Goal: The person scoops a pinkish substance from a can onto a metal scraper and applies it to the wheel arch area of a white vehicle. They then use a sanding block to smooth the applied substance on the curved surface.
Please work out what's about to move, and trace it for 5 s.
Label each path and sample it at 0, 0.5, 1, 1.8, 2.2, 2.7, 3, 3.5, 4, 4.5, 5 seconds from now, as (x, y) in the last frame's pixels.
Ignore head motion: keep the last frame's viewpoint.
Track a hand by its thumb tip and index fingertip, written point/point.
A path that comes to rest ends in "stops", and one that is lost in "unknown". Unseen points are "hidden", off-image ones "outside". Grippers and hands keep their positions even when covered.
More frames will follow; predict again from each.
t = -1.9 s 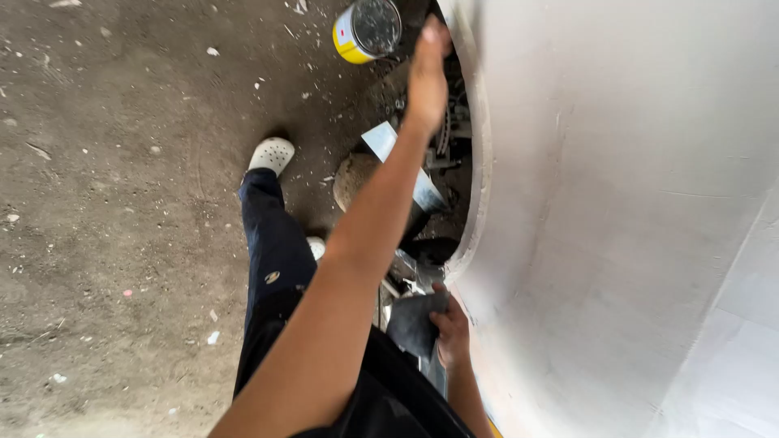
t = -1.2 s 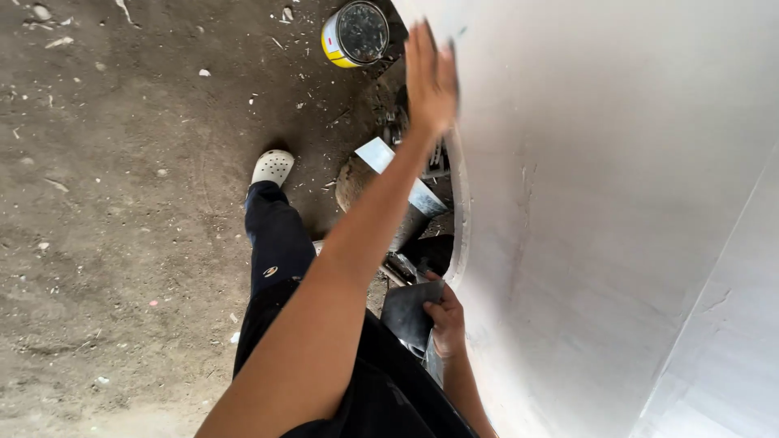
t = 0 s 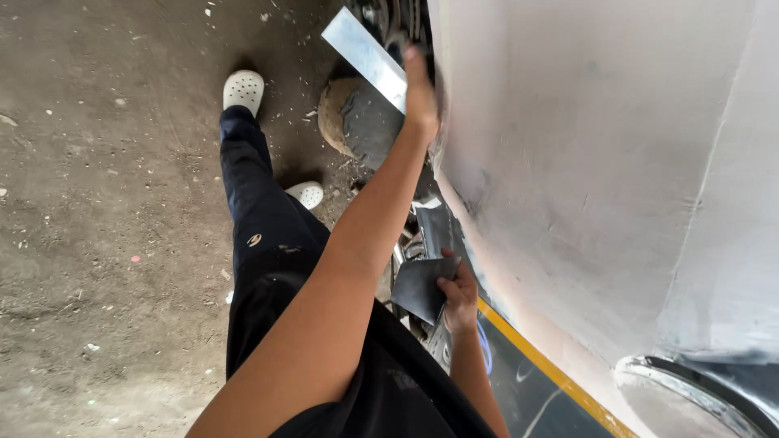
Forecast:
metal scraper blade: (421, 287) (423, 291) (427, 307) (413, 355) outside outside outside outside outside outside outside
metal scraper blade: hidden hidden hidden (424, 391) outside outside outside outside outside outside outside
left hand: (417, 50)/(407, 40) (382, 117)/(407, 110) (413, 81)/(392, 68) (286, 300)/(288, 297) outside outside outside outside outside outside outside
right hand: (442, 284)/(443, 251) (443, 286)/(443, 255) (447, 303)/(450, 271) (437, 359)/(438, 327) outside outside outside outside outside outside outside

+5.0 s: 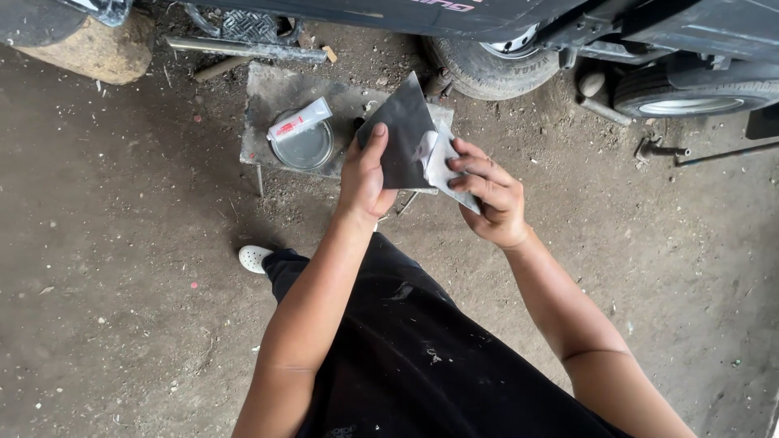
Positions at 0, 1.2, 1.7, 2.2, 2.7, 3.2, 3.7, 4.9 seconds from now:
metal scraper blade: (402, 137) (349, 139) (400, 132) (381, 153) (370, 145) (329, 165) (301, 153) (201, 228)
metal scraper blade: (450, 168) (441, 144) (437, 155) (430, 129) (419, 168) (356, 146) (309, 136) (176, 186)
left hand: (380, 129)/(388, 116) (328, 129)/(326, 127) (382, 121)/(390, 112) (353, 140)/(359, 121) (334, 148)/(335, 128) (286, 158)/(292, 134) (253, 158)/(264, 140) (170, 225)/(180, 212)
right hand: (455, 195)/(451, 187) (449, 148)/(437, 139) (437, 184)/(440, 172) (451, 157)/(436, 146) (424, 188)/(409, 156) (361, 171)/(342, 134) (348, 159)/(326, 103) (314, 120)/(306, 96)

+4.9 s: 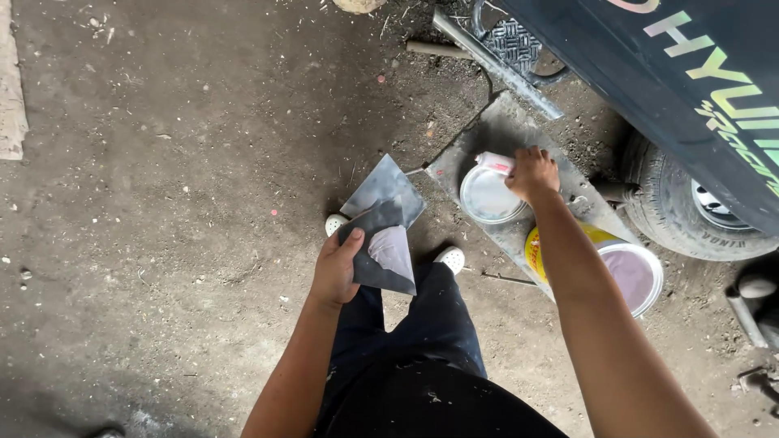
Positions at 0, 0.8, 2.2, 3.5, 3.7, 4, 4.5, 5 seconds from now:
metal scraper blade: (380, 248) (463, 268) (5, 14) outside outside outside outside outside
metal scraper blade: (385, 195) (482, 207) outside outside outside outside outside outside
white and red hardener tube: (499, 163) (683, 296) outside outside outside outside outside outside
round metal can lid: (492, 195) (610, 285) hidden hidden hidden hidden hidden hidden
left hand: (358, 230)/(369, 217) (441, 245)/(449, 232) outside outside outside outside outside outside
right hand: (512, 182)/(520, 155) (653, 299)/(660, 289) outside outside outside outside outside outside

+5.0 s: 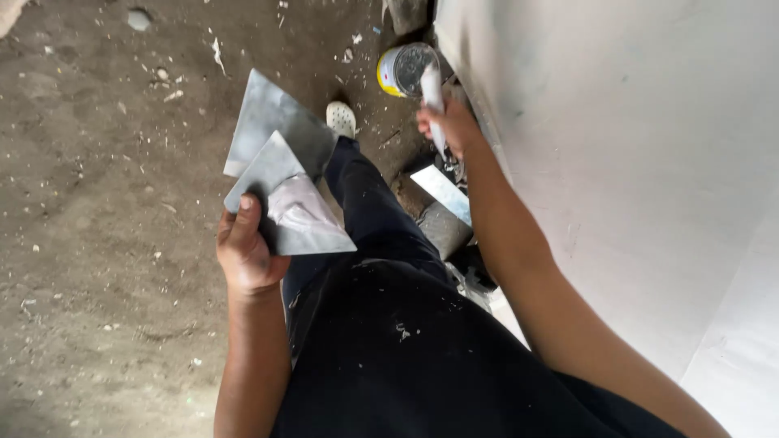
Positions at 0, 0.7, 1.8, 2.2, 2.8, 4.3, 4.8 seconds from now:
metal scraper blade: (286, 203) (299, 172) (293, 129) (293, 133) (305, 241) outside outside
metal scraper blade: (278, 122) (287, 96) (276, 65) (289, 61) (343, 169) outside outside
white and red hardener tube: (435, 107) (437, 71) (399, 25) (430, 66) (468, 286) outside outside
left hand: (246, 198)/(258, 175) (259, 163)/(268, 150) (257, 119)/(268, 113) (258, 116)/(270, 107) (275, 212)/(291, 199) outside outside
right hand: (429, 103)/(429, 97) (428, 58)/(425, 61) (394, 22)/(393, 26) (415, 76)/(417, 69) (488, 276)/(467, 252) outside outside

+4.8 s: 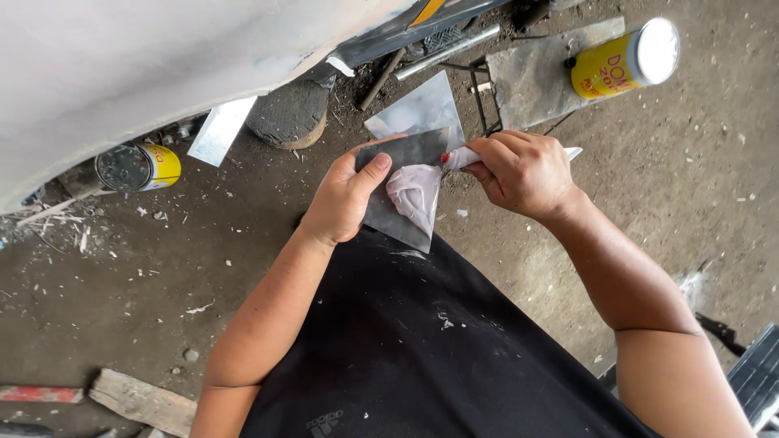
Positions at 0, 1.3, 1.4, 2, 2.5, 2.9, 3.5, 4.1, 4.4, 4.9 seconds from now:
metal scraper blade: (403, 186) (526, 111) (531, 107) (485, 227) (392, 406) outside (321, 400) (332, 392) (332, 385) (338, 396)
metal scraper blade: (417, 109) (524, 52) (535, 51) (453, 156) (409, 375) (403, 425) (381, 431) (368, 403) (376, 412) (359, 400)
white and red hardener tube: (472, 156) (660, 59) (670, 60) stops
left hand: (386, 158)/(402, 144) (507, 90)/(510, 85) (514, 84)/(517, 74) (451, 220)/(458, 198) (402, 422)/(381, 402) outside (308, 426)/(305, 398) (325, 417)/(308, 389) (322, 409)/(311, 380) (347, 412)/(325, 395)
right hand: (464, 164)/(471, 148) (642, 44)/(650, 37) (652, 26)/(672, 14) (491, 122)/(448, 107) (428, 389)/(404, 389) outside (407, 437)/outside (406, 410)/(379, 416) (408, 418)/(377, 423) (388, 412)/(361, 415)

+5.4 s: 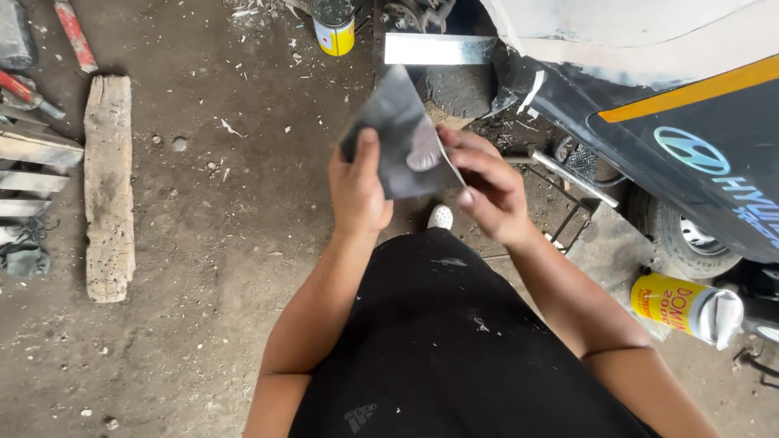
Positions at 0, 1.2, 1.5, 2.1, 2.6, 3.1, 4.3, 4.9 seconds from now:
metal scraper blade: (402, 140) (386, 140) (399, 140) (377, 142) (368, 145) (387, 145) (359, 141) (321, 157)
metal scraper blade: (453, 168) (429, 159) (458, 125) (448, 178) (428, 165) (433, 167) (429, 140) (372, 165)
left hand: (366, 135)/(375, 119) (357, 138)/(377, 126) (387, 157)/(395, 151) (342, 138)/(351, 129) (349, 151)/(343, 135) (372, 145)/(366, 131) (328, 140)/(337, 131) (302, 163)/(302, 147)
right hand: (456, 201)/(448, 170) (437, 199)/(429, 168) (445, 176)/(441, 140) (447, 195)/(437, 169) (418, 217)/(408, 187) (432, 217)/(423, 186) (416, 190)/(405, 161) (374, 218)/(355, 187)

